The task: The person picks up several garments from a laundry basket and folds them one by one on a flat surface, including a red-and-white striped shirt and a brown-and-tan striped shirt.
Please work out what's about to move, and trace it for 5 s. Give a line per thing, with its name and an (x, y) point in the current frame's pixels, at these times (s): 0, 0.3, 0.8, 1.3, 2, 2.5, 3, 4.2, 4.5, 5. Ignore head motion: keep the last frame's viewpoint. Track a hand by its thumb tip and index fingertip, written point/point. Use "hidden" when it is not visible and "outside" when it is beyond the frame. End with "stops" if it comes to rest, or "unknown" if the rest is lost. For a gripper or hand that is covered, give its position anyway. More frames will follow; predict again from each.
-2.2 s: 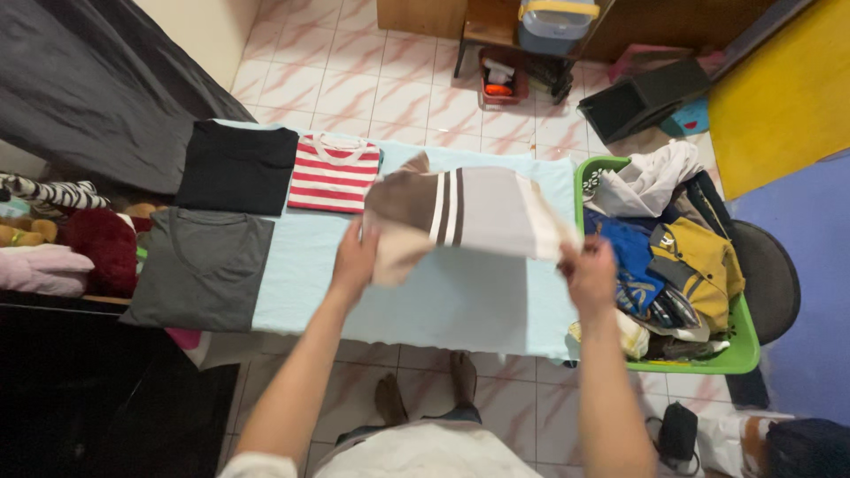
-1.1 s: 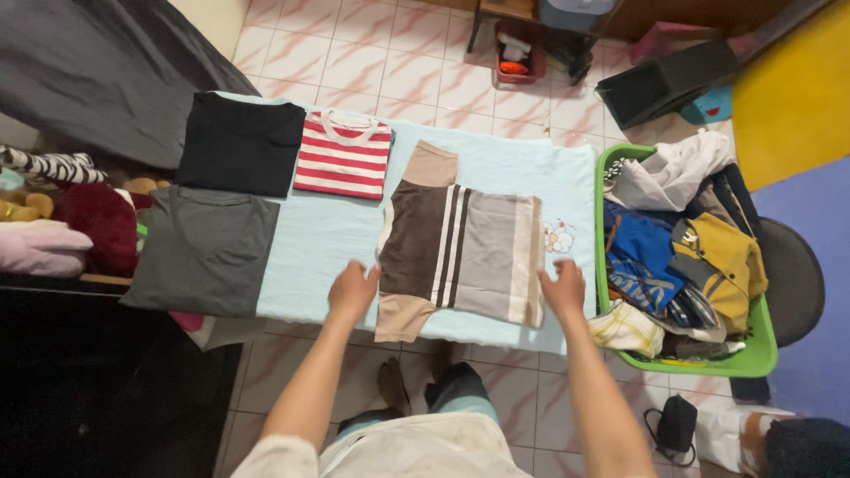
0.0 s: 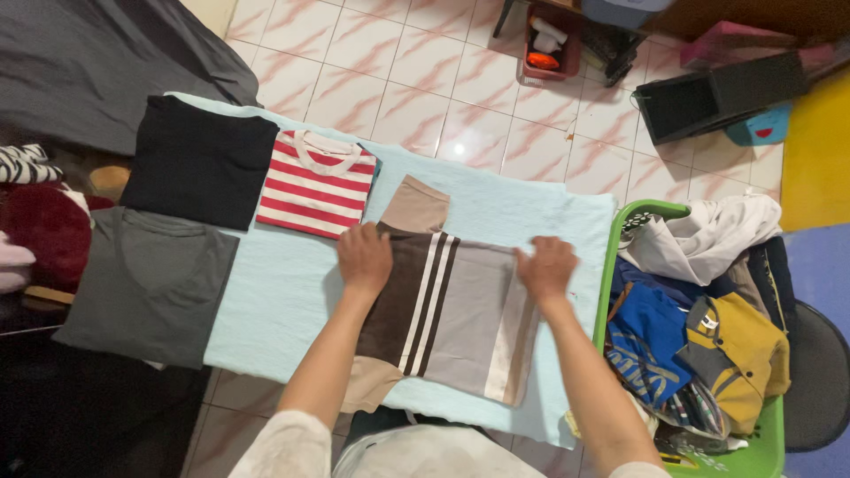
brown, grey and tan striped shirt: (442, 308) (443, 308) (447, 311) (447, 311) (447, 310) (450, 309) (447, 310) (448, 294) stops
left hand: (387, 236)/(373, 229) (412, 199)/(389, 189) (449, 270)/(438, 237) (442, 299)/(430, 262) (362, 300)/(343, 296) (366, 305)/(337, 299) (370, 363)/(356, 354) (360, 328)/(348, 312) (362, 321)/(354, 313) (356, 317)/(349, 318)
right hand: (517, 251)/(534, 243) (446, 270)/(447, 251) (441, 291)/(453, 256) (484, 306)/(517, 280) (469, 351)/(502, 320) (452, 353)/(483, 319) (476, 394)/(483, 371) (521, 362)/(532, 350) stops

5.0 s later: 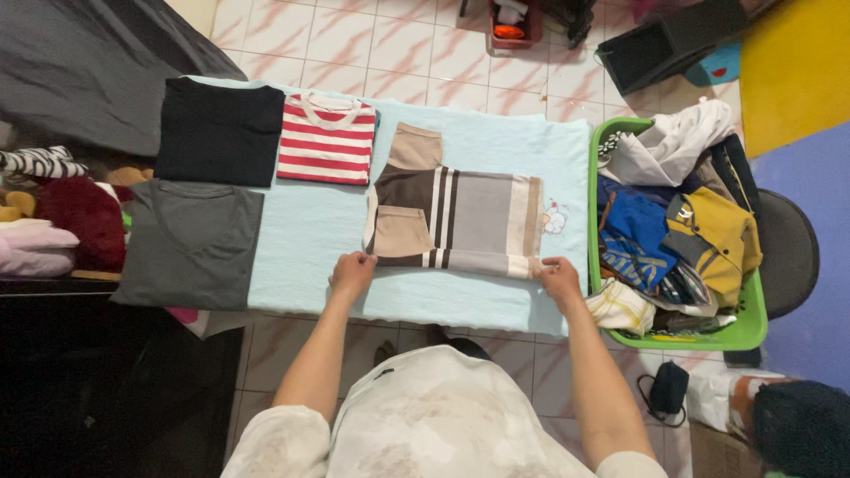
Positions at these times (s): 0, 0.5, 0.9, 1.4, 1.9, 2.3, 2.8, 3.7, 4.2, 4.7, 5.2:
brown, grey and tan striped shirt: (453, 220) (450, 219) (452, 218) (456, 214) (456, 214) (462, 217) (461, 215) (461, 220) (464, 225) stops
left hand: (374, 257)/(368, 261) (376, 260)/(369, 265) (389, 267)/(377, 255) (451, 303)/(450, 268) (435, 297)/(425, 259) (388, 270)/(371, 250) (377, 260)/(369, 264) (379, 261)/(367, 265) (422, 287)/(406, 253) (418, 254)/(399, 229) (422, 227)/(395, 192)
right hand: (533, 271)/(541, 262) (525, 268)/(536, 261) (535, 269)/(551, 264) (469, 294)/(483, 262) (474, 288)/(490, 257) (427, 231)/(433, 214) (394, 205)/(397, 202) (466, 294)/(483, 261) (497, 291)/(518, 262) (487, 251)/(505, 226) (401, 141)/(414, 121)

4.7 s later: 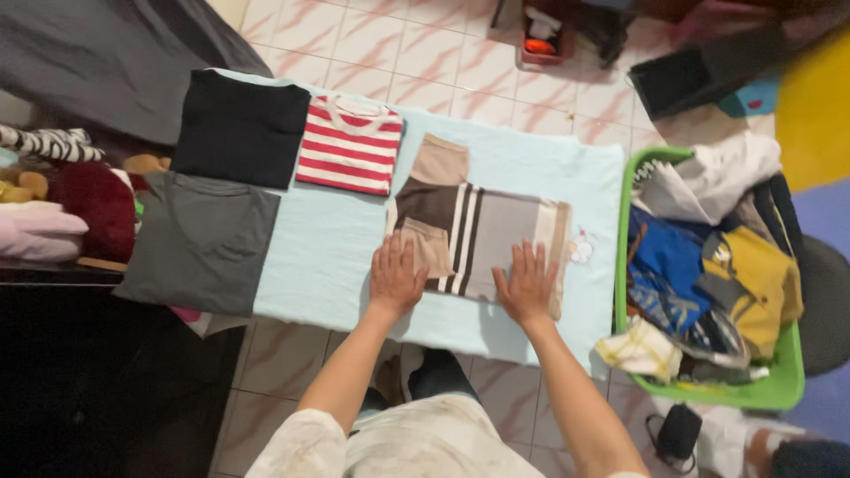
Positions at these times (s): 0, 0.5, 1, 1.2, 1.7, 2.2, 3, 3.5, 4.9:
brown, grey and tan striped shirt: (477, 242) (481, 245) (479, 242) (480, 248) (480, 248) (480, 250) (474, 256) (472, 263) (474, 253)
left hand: (426, 270)/(408, 243) (432, 243)/(408, 205) (434, 244)/(412, 205) (432, 250)/(408, 212) (439, 247)/(416, 208) (446, 159)/(436, 120) (399, 236)/(408, 223) (415, 232)/(387, 226) (406, 193)/(401, 203)
right hand: (497, 272)/(517, 249) (418, 154)/(432, 135) (418, 145)/(426, 128) (408, 209)/(401, 180) (474, 192)/(473, 164) (550, 219)/(553, 210) (560, 242)/(556, 233) (562, 238)/(572, 231) (432, 254)/(428, 227)

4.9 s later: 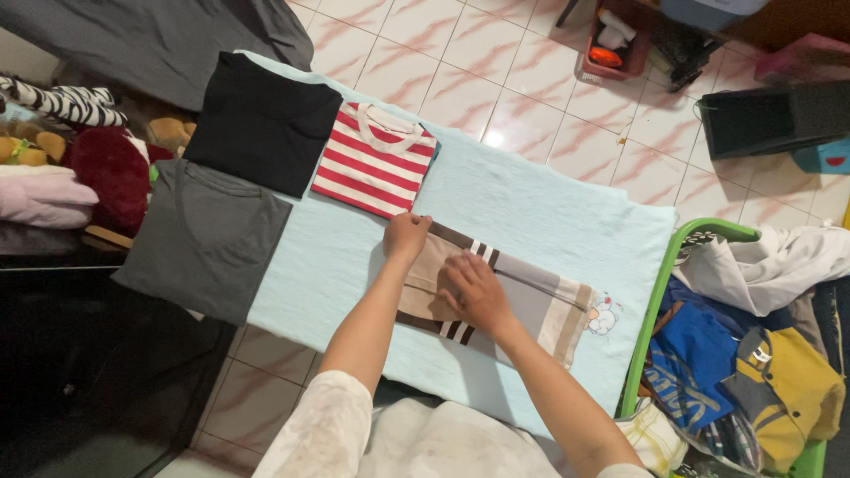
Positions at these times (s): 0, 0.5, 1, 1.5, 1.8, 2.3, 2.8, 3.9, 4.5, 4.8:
left hand: (430, 218)/(423, 226) (468, 268)/(451, 231) (456, 308)/(442, 266) (400, 337)/(390, 312) (388, 316)/(378, 302) (398, 293)/(386, 288) (427, 223)/(422, 234) (464, 259)/(454, 245) (485, 285)/(476, 241) (467, 268)/(439, 223)
right hand: (445, 292)/(446, 265) (465, 279)/(479, 243) (519, 290)/(545, 260) (490, 325)/(511, 294) (493, 331)/(515, 301) (506, 335)/(527, 309) (600, 288)/(601, 297) (553, 284)/(579, 278) (532, 310)/(573, 284) (533, 311)/(573, 285)

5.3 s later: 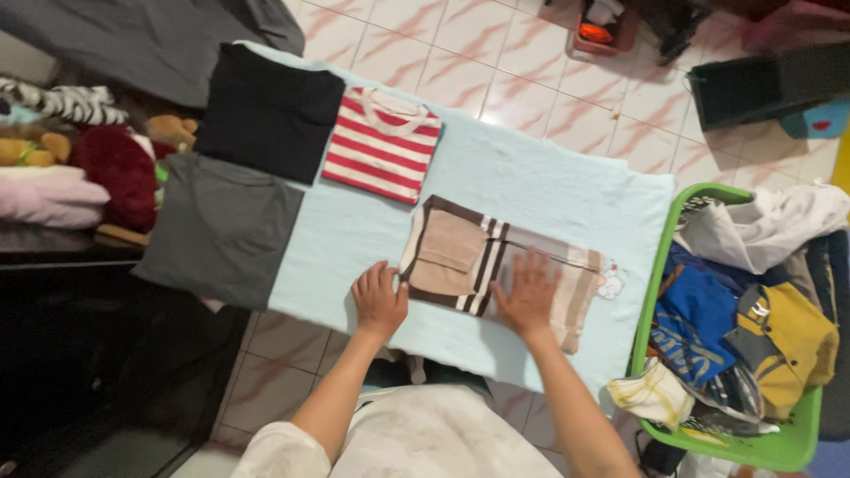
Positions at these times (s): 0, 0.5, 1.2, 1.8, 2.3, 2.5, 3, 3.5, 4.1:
brown, grey and tan striped shirt: (499, 270) (486, 274) (485, 279) (492, 281) (495, 273) (494, 275) (495, 272) (491, 273) (488, 272)
left hand: (404, 286)/(393, 266) (400, 300)/(396, 289) (401, 297)/(392, 295) (425, 267)/(417, 260) (423, 244)/(420, 236) (425, 244)/(426, 235) (429, 246)/(434, 235) (459, 255)/(461, 238) (466, 289)/(467, 258)
right hand: (495, 283)/(521, 252) (421, 275)/(411, 269) (420, 269)/(415, 255) (452, 239)/(455, 235) (460, 220)/(462, 217) stops

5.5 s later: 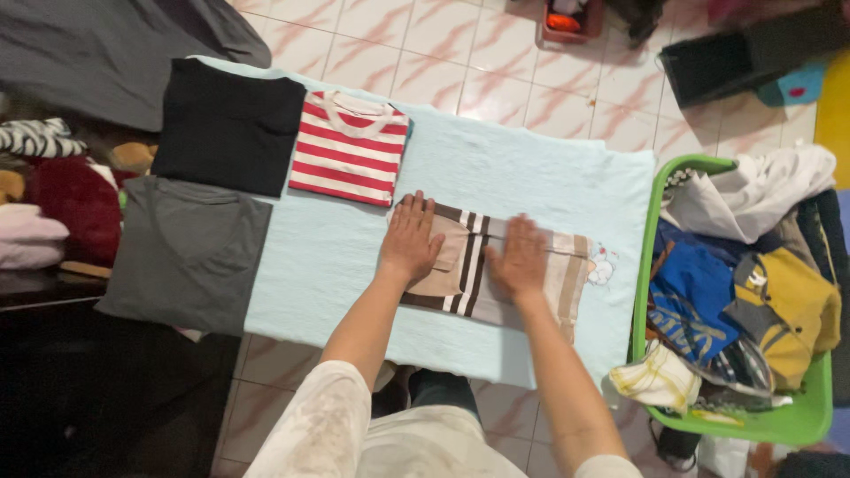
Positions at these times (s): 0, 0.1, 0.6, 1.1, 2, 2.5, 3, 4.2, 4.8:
brown, grey and tan striped shirt: (485, 266) (485, 266) (485, 266) (485, 266) (493, 272) (493, 282) (464, 252) (438, 235) (497, 276)
left hand: (443, 235)/(428, 198) (446, 237)/(429, 198) (462, 263)/(452, 222) (462, 266)/(456, 226) (547, 323)/(544, 316) (542, 309)/(538, 309) (430, 274)/(425, 269) (409, 259)/(398, 265) (518, 310)/(513, 311)
right hand: (488, 247)/(514, 216) (518, 252)/(548, 226) (483, 279)/(509, 243) (523, 284)/(550, 253) (559, 221)/(563, 205) (555, 213)/(550, 212) (462, 176)/(458, 169) (424, 177)/(418, 168) (526, 192)/(514, 190)

